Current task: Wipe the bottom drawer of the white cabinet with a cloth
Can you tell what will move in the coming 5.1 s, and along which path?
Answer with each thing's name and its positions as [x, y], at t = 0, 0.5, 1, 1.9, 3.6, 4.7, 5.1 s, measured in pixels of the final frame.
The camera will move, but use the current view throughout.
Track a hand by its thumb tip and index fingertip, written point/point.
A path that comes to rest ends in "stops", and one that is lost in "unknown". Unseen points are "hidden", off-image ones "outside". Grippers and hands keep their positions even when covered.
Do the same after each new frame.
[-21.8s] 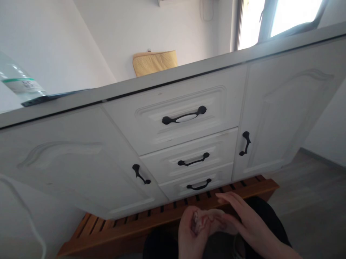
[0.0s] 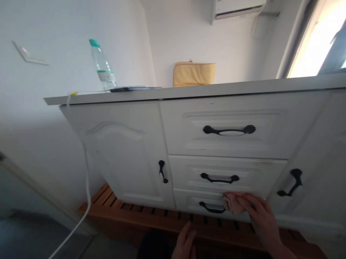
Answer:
pale pink cloth: [234, 204] [163, 195] [245, 212] hidden [238, 223] [217, 238] [220, 242]
left hand: [186, 248]/[194, 231] [151, 248]/[150, 238] [154, 247]/[153, 236] [153, 248]/[154, 236] unknown
right hand: [247, 205]/[235, 196] [164, 197]/[160, 193] [260, 218]/[245, 207] unknown

